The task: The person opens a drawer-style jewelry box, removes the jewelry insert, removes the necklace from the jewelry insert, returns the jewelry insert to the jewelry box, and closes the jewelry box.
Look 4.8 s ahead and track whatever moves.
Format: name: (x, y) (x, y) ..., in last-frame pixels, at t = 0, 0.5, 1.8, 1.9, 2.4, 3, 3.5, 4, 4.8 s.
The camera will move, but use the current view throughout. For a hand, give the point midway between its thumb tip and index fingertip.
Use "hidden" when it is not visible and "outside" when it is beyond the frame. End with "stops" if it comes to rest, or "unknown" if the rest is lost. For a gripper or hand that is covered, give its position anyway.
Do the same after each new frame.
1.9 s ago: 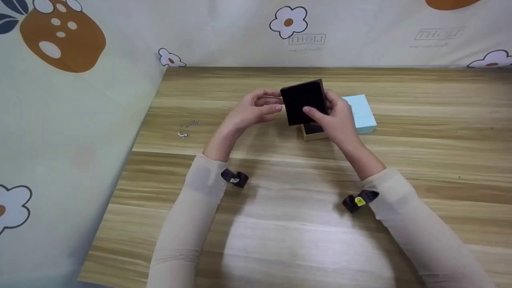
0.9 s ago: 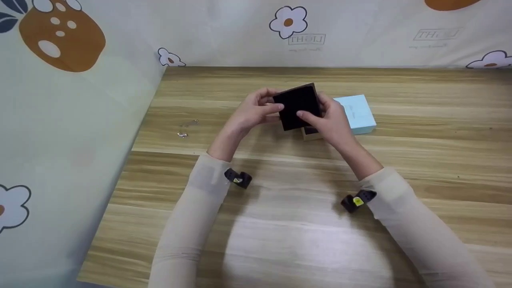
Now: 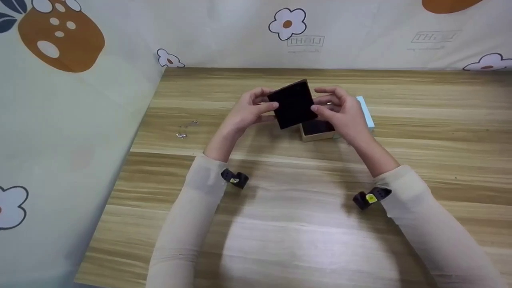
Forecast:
right hand: (310, 101) (324, 96) (335, 104) (334, 104) (335, 111) (335, 118) (335, 122) stops

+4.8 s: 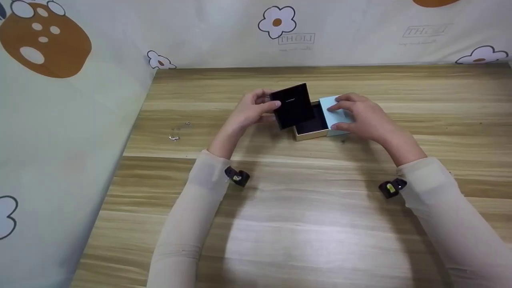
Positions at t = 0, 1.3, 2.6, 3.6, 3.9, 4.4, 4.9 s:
black square jewelry insert: (292, 106) (300, 115) (308, 115) stops
left hand: (276, 101) (286, 107) (293, 111) (304, 124) (303, 127) stops

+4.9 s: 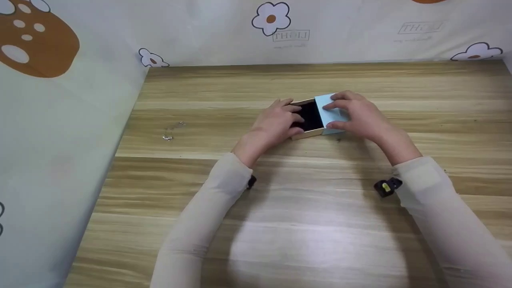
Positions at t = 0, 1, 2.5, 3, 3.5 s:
left hand: (300, 129) (290, 122) (292, 135) (293, 121) (296, 116)

